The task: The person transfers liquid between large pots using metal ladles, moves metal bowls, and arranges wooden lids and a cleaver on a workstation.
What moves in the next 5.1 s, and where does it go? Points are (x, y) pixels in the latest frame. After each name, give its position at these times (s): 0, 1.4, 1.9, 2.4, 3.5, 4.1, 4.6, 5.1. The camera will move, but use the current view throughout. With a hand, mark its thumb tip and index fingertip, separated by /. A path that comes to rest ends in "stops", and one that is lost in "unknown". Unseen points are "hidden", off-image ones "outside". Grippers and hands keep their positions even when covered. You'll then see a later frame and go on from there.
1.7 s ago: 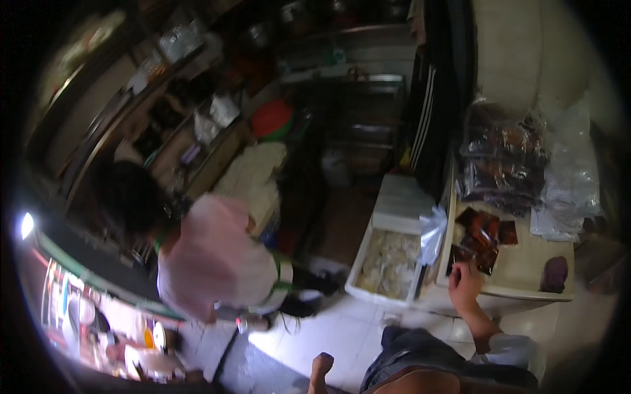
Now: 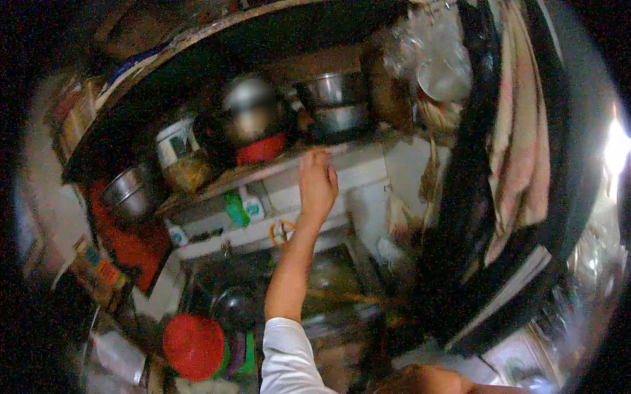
left hand: (325, 177)/(324, 163) (230, 46)/(226, 37) (160, 102)/(153, 90) (158, 108)/(162, 97) unknown

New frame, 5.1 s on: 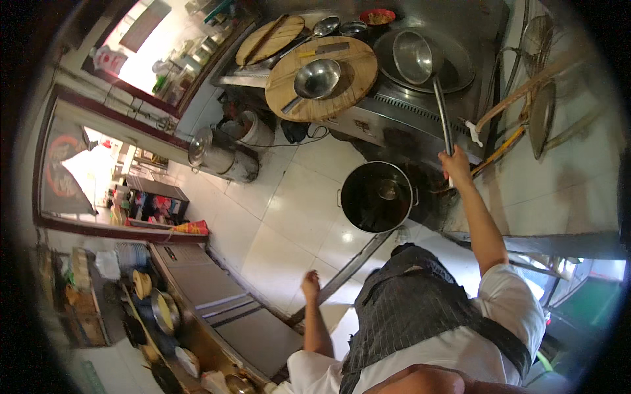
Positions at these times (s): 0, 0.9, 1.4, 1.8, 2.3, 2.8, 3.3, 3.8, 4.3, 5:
large long-handled steel ladle: (415, 59) (438, 55) (419, 59) (417, 43) (422, 43) (408, 59) (392, 139) (393, 188) (399, 177) (382, 162)
left hand: (314, 274)/(316, 271) (356, 300)/(359, 301) (360, 279)/(362, 279) (366, 292)/(366, 290) (363, 293)/(362, 291) (354, 285)/(356, 281) (332, 293)/(336, 291) (343, 305)/(347, 304) (344, 299)/(348, 296) (343, 288)/(347, 286)
right hand: (442, 154)/(448, 149) (445, 84)/(448, 88) (419, 85)/(424, 88) (414, 83)/(419, 86) (428, 94)/(436, 97) (443, 136)/(447, 140) (433, 240)/(433, 237) (419, 247)/(423, 250) (424, 246)/(428, 244) (436, 245)/(440, 236)

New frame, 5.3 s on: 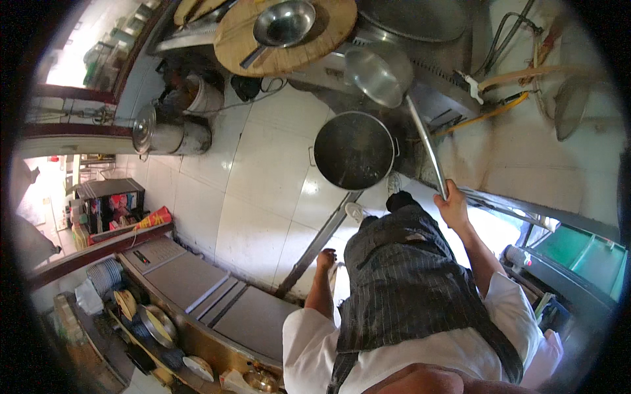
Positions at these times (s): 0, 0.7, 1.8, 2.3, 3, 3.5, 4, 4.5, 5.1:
large long-handled steel ladle: (382, 76) outside hidden outside outside (428, 11) (416, 9) outside outside
left hand: (333, 253)/(336, 251) (365, 217)/(367, 215) (361, 178)/(361, 181) (352, 193)/(342, 196) (357, 205)/(350, 214) (357, 205)/(353, 214) (363, 207)/(361, 214) (359, 205)/(356, 214) (358, 207)/(353, 214)
right hand: (438, 195)/(445, 188) (444, 28)/(447, 32) (420, 16)/(415, 19) (416, 27)/(423, 31) (422, 31)/(429, 37) (433, 36)/(435, 41) (430, 37)/(431, 41) (406, 46)/(407, 50) (431, 49)/(432, 51)

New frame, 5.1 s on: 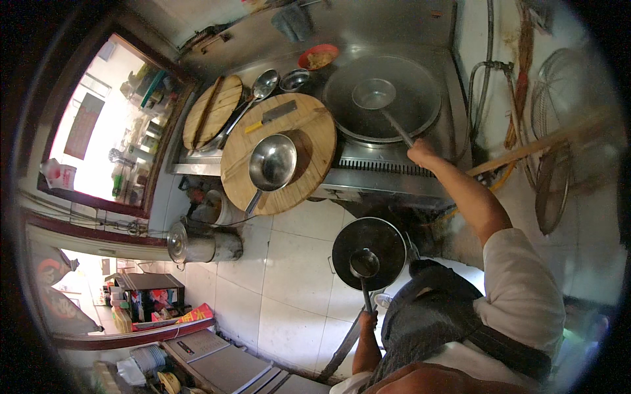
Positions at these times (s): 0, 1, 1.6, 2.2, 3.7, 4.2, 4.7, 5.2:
large long-handled steel ladle: (375, 96) (378, 161) (380, 242) (388, 259) (372, 252) (379, 254) (371, 251) (375, 236)
left hand: (378, 312)/(374, 319) (366, 316)/(365, 322) (370, 309)/(370, 318) (378, 299)/(378, 308) (379, 291)/(379, 297) (377, 291)/(379, 298) (377, 294)/(375, 295) (368, 303)/(363, 300)
right hand: (413, 151)/(416, 152) (450, 248)/(456, 244) (454, 313)/(460, 304) (448, 292)/(450, 286) (430, 279)/(429, 269) (438, 282)/(436, 274) (440, 289)/(445, 285) (440, 305)/(446, 299)

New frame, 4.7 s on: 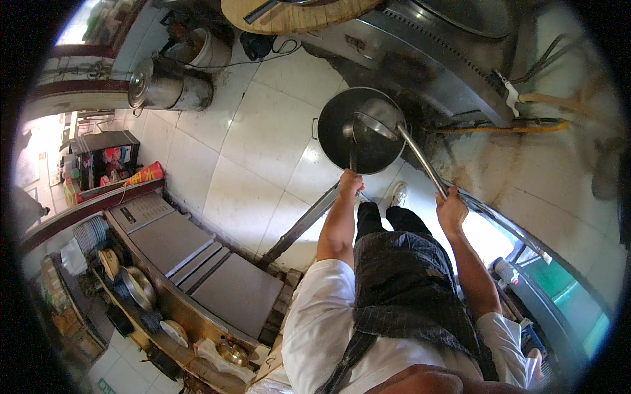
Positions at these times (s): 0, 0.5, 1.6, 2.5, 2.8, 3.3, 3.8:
large long-handled steel ladle: (380, 118) (389, 105) outside outside outside outside (489, 25)
smaller steel ladle: (353, 132) (350, 124) (352, 135) (351, 116) (349, 128) (362, 130) (365, 130)
left hand: (359, 177)/(356, 176) (348, 182)/(343, 176) (349, 188)/(344, 182) (351, 181)/(343, 175) (354, 189)/(343, 184) (358, 190)/(346, 187) (347, 190)/(342, 183)
right hand: (443, 197)/(449, 196) (433, 217)/(441, 212) (489, 27)/(492, 30) (444, 15)/(454, 20) (453, 16)/(463, 22) (490, 42)/(503, 53) (505, 174)/(505, 173)

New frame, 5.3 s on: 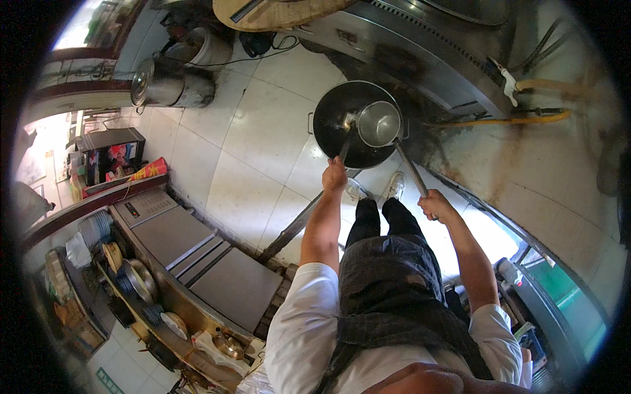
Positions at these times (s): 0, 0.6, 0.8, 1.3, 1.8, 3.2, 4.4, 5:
large long-handled steel ladle: (380, 125) (384, 120) (382, 122) (373, 118) (364, 101) outside outside outside
smaller steel ladle: (350, 122) (348, 121) (347, 118) (334, 134) (336, 133) (348, 127) (339, 101) (343, 110)
left hand: (339, 160)/(337, 163) (349, 166)/(343, 162) (358, 162)/(357, 164) (350, 162)/(350, 163) (354, 168)/(354, 171) (353, 188)/(347, 189) (354, 166)/(351, 174) (358, 179)/(352, 184)
right hand: (420, 203)/(423, 204) (421, 197)/(424, 197) (418, 197)/(421, 198) (414, 192)/(419, 189) (421, 195)/(425, 185) (486, 14)/(488, 18) (436, 7)/(444, 10) (468, 11)/(479, 19)

